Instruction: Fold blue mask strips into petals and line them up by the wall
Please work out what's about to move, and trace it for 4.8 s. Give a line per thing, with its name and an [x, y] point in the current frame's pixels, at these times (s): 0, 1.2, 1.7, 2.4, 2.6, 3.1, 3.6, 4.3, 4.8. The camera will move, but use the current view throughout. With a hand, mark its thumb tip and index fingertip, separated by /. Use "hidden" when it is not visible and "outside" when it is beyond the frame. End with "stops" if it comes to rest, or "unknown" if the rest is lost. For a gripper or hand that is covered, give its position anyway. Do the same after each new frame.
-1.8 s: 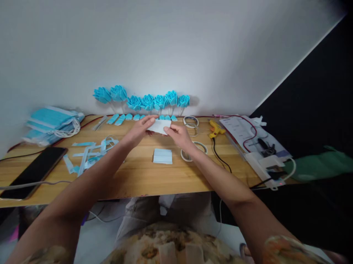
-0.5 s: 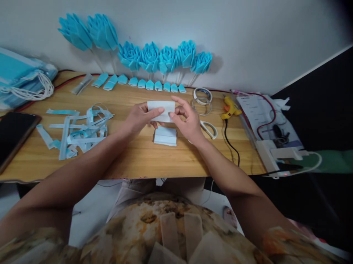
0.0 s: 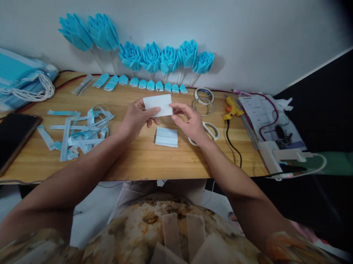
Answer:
blue and white mask piece: [158, 105] [165, 113] [167, 106] [167, 109] [167, 108] [163, 105] [163, 106] [164, 107] [166, 107]
left hand: [164, 109]/[158, 106] [164, 119]/[166, 100] [170, 111]/[163, 120] [165, 114]/[160, 123] [166, 112]/[160, 121] [165, 109]/[159, 116] [165, 112]/[159, 119] [167, 114]/[162, 124] [169, 113]/[162, 124]
right hand: [172, 116]/[168, 107] [166, 118]/[166, 103] [168, 115]/[169, 103] [168, 115]/[165, 106] [167, 119]/[166, 104] [178, 111]/[175, 92] [168, 118]/[164, 119] [170, 114]/[171, 115] [172, 112]/[171, 103]

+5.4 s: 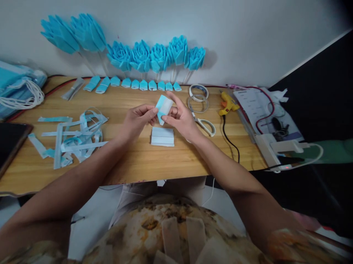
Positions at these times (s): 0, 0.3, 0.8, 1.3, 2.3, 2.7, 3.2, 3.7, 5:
blue and white mask piece: [164, 108] [163, 112] [163, 118] [163, 119] [162, 118] [164, 112] [164, 112] [161, 110] [164, 113]
left hand: [160, 109]/[157, 116] [162, 113]/[158, 121] [162, 115]/[158, 123] [164, 113]/[158, 121] [158, 113]/[156, 119] [161, 115]/[157, 121] [162, 114]/[159, 124] [160, 112]/[156, 122] [161, 115]/[157, 125]
right hand: [160, 117]/[164, 93] [162, 113]/[163, 96] [164, 114]/[165, 113] [166, 116]/[164, 116] [158, 119]/[164, 124] [164, 110]/[168, 118] [162, 112]/[168, 119] [169, 106]/[166, 108] [164, 114]/[161, 103]

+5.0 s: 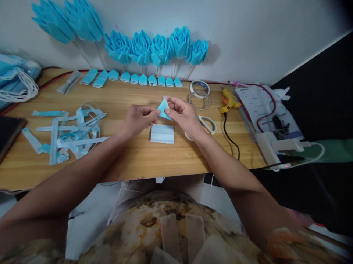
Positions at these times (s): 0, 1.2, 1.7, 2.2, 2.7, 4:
blue and white mask piece: [164, 109] [164, 107] [164, 108] [159, 107] [157, 104] [161, 109]
left hand: [161, 111]/[156, 122] [160, 110]/[156, 114] [160, 111]/[156, 115] [161, 108]/[154, 114] [161, 108]/[154, 113] [164, 115]/[156, 119]
right hand: [164, 109]/[161, 98] [164, 108]/[163, 95] [164, 108]/[163, 95] [169, 105]/[164, 92] [162, 112]/[161, 113] [161, 111]/[162, 112]

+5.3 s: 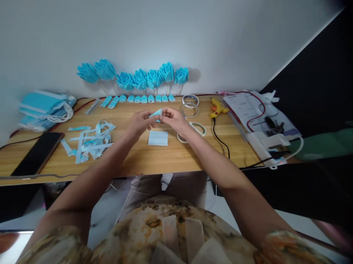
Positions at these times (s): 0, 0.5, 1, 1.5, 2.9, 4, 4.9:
right hand: [154, 118]/[159, 117] [160, 112]/[164, 114] [162, 113]/[161, 116] [167, 115]/[157, 115] [163, 115]/[166, 119] [164, 112]/[165, 115] [167, 116]/[159, 117]

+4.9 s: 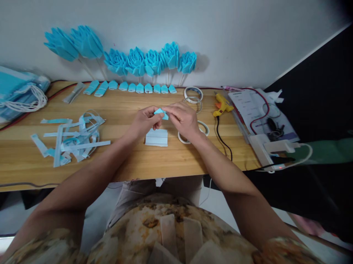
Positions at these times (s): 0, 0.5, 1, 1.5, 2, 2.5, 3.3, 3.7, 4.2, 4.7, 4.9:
right hand: [168, 112]/[159, 112] [168, 112]/[158, 113] [168, 104]/[166, 109] [166, 110]/[168, 113] [167, 106]/[166, 110] [164, 113]/[167, 115] [164, 110]/[169, 114] [168, 104]/[168, 110] [164, 113]/[168, 116] [163, 113]/[167, 115] [190, 87]/[187, 93]

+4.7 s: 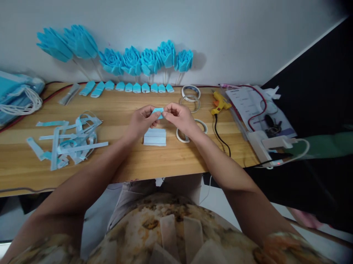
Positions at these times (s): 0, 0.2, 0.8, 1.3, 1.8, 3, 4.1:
blue and white mask piece: [158, 113] [157, 111] [157, 111] [158, 112] [160, 115] [160, 115] [162, 119]
right hand: [160, 112]/[165, 115] [187, 85]/[184, 92] [182, 115]/[181, 114] [183, 110]/[181, 111] [168, 111]/[164, 113] [165, 114]/[161, 114] [164, 116]/[161, 105]

